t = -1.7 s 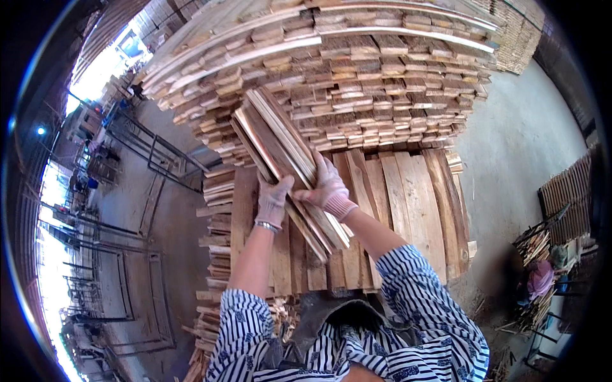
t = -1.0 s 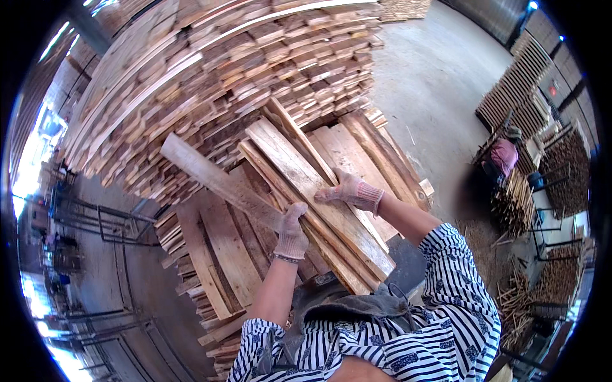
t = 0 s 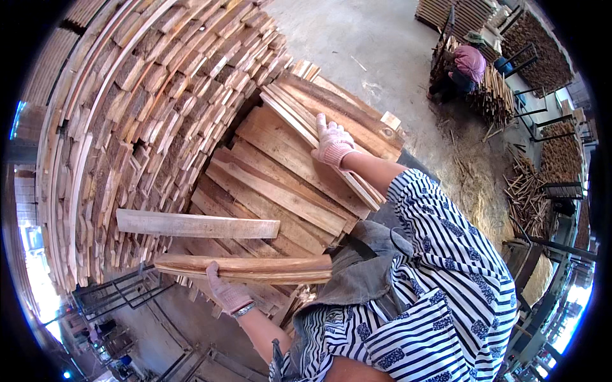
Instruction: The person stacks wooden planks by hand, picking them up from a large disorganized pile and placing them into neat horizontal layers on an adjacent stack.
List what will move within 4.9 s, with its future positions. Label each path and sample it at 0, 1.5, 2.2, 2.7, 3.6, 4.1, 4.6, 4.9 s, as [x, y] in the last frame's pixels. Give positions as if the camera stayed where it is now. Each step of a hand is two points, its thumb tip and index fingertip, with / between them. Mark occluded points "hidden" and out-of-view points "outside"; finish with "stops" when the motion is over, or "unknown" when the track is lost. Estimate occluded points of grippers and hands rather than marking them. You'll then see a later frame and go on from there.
pale wide plank: [196, 225] [196, 225] [196, 225] [196, 225] [196, 225] [196, 225] [172, 217] [175, 225]
small bundle of tan planks: [243, 268] [252, 275] [260, 267] [263, 258] [264, 262] [258, 257] [198, 233] [198, 239]
small bundle of light planks: [320, 145] [341, 109] [347, 108] [343, 102] [350, 107] [343, 98] stops
pair of thin planks: [277, 194] [277, 194] [277, 194] [277, 194] [277, 194] [288, 174] [282, 196] [293, 196]
left hand: [213, 264]/[217, 259] [247, 259]/[232, 271] [254, 248]/[226, 264] [255, 245]/[226, 260] [258, 246]/[227, 260] [251, 249]/[225, 267] [190, 213]/[171, 252] [188, 217]/[171, 246]
right hand: [316, 152]/[324, 115] [348, 93]/[340, 77] [349, 113]/[346, 93] [349, 122]/[341, 107] [348, 112]/[355, 89] [291, 181]/[287, 158] [287, 207]/[276, 182] [295, 207]/[284, 179]

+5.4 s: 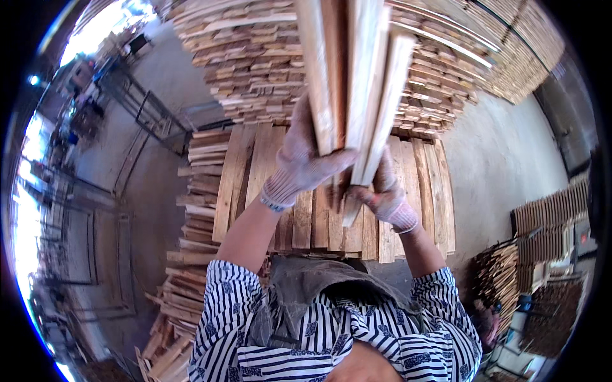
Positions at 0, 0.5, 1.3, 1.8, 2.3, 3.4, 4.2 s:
pale wide plank: [360, 86] [336, 142] hidden hidden hidden hidden hidden
small bundle of tan planks: [325, 91] [319, 147] [275, 140] [284, 141] stops
pair of thin planks: [382, 119] [352, 153] [396, 213] [410, 181] [398, 156] [405, 150] [405, 150]
narrow wooden slat: hidden hidden hidden hidden hidden [395, 273] [365, 192]
left hand: [350, 156]/[320, 103] [339, 188]/[333, 158] [288, 145]/[293, 132] [288, 148]/[297, 136] [285, 153]/[294, 132] [317, 229]/[319, 196] [365, 222]/[359, 204]
right hand: [352, 193]/[378, 139] [334, 189]/[338, 150] [402, 229]/[403, 204] [415, 192]/[414, 173] [397, 159]/[393, 152] [423, 269]/[409, 267] [375, 215]/[364, 202]

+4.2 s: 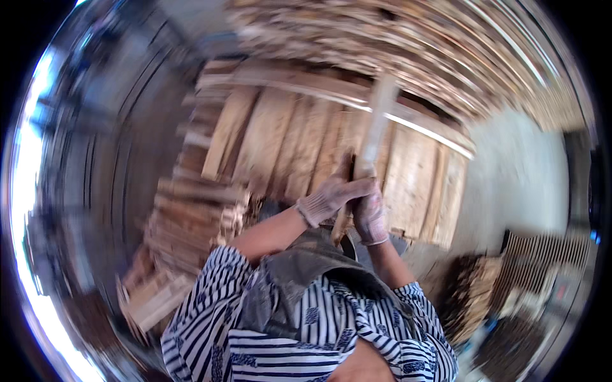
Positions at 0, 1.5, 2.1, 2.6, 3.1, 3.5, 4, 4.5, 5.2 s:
narrow wooden slat: [368, 153] [207, 234] [131, 270] [163, 258] [187, 268] [199, 262] [186, 265] [132, 223] [159, 89]
bunch of three short planks: hidden [155, 303] [145, 301] [156, 300] [187, 267] [209, 266] [205, 265] [165, 223] [142, 112]
left hand: [361, 183]/[360, 164] [153, 317]/[161, 321] [151, 308]/[151, 307] [169, 289]/[159, 294] [196, 266]/[190, 272] [200, 267]/[210, 268] [202, 265]/[204, 264] [162, 233]/[165, 227] [171, 148]/[172, 132]
right hand: [374, 180]/[365, 165] [227, 246]/[226, 230] [133, 271]/[130, 270] [168, 248]/[162, 248] [180, 268]/[187, 264] [203, 263]/[209, 259] [192, 258]/[196, 250] [147, 226]/[150, 214] [175, 114]/[182, 84]

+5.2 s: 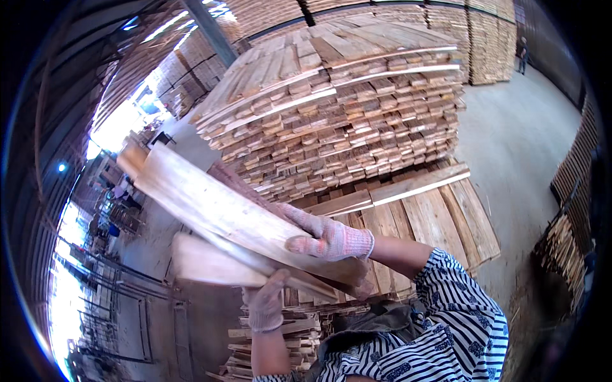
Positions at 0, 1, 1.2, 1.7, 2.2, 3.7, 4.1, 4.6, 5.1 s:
narrow wooden slat: [249, 220] [307, 235] [305, 216] [424, 234] [426, 246] hidden hidden hidden hidden
bunch of three short planks: [234, 248] [290, 237] [297, 240] [320, 281] [335, 284] [334, 276] stops
pale knotty plank: hidden hidden hidden hidden hidden outside outside outside [273, 375]
left hand: [276, 283]/[269, 265] [305, 247]/[302, 231] [313, 238]/[303, 225] [337, 287]/[336, 259] [333, 286]/[336, 274] [332, 376]/[331, 375] outside outside outside/[276, 381]
right hand: [294, 249]/[279, 212] [317, 260]/[318, 213] [318, 254]/[312, 211] [425, 252]/[420, 228] [439, 255]/[426, 232] [350, 333]/[343, 321] [297, 361]/[300, 352] outside/[268, 374] [265, 380]/[264, 357]

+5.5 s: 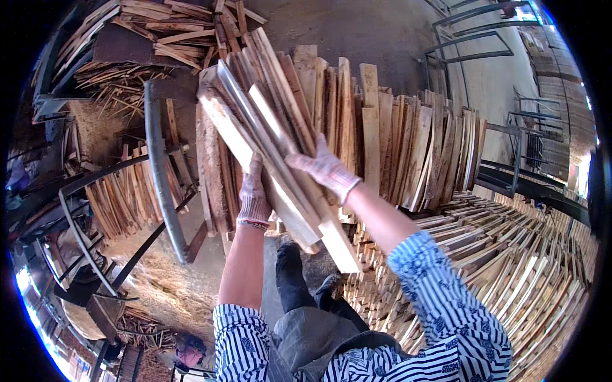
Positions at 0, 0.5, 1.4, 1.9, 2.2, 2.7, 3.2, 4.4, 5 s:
large bundle of mixed planks: [268, 148] [303, 202] [443, 282] [446, 342] [433, 319] [445, 307] [450, 302] [457, 276] [455, 278]
pale knotty plank: [304, 181] [349, 230] [429, 325] [430, 362] [406, 360] [411, 360] [426, 366] stops
brown plank: hidden hidden hidden [462, 343] [437, 346] [439, 345] [442, 352] stops
left hand: [254, 155]/[259, 157] [272, 233]/[274, 218] [418, 310]/[410, 265] [463, 339]/[457, 328] [446, 324]/[448, 307] [456, 317]/[463, 291] [459, 305]/[479, 282] [472, 253]/[463, 249] [460, 270]/[464, 252]
right hand: [312, 128]/[307, 142] [355, 226]/[341, 200] [453, 343]/[461, 287] [438, 359]/[436, 348] [414, 356]/[422, 359] [418, 354]/[427, 358] [445, 333]/[449, 329] [462, 284]/[469, 288] [457, 287]/[453, 291]

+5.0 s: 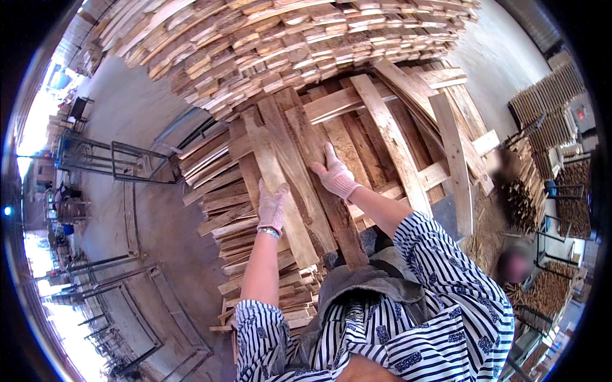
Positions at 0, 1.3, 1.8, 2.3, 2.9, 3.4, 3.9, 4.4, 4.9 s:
large bundle of mixed planks: [298, 186] [286, 183] [279, 190] [274, 184] stops
pale knotty plank: [455, 160] [456, 139] [387, 150] [323, 176] stops
brown plank: [435, 115] [435, 115] [435, 115] [435, 115] [402, 138] [378, 152] [330, 166] [337, 169] [337, 169]
reddish narrow plank: hidden hidden hidden hidden [452, 133] [452, 133] [452, 133] [449, 123] [387, 142]
right hand: [313, 165]/[330, 144] [447, 169]/[454, 142] [369, 153]/[379, 118] [337, 161]/[336, 131] [394, 161]/[397, 123] [373, 172]/[379, 133] [325, 188]/[332, 155] [453, 147]/[452, 124] [380, 151]/[381, 130]

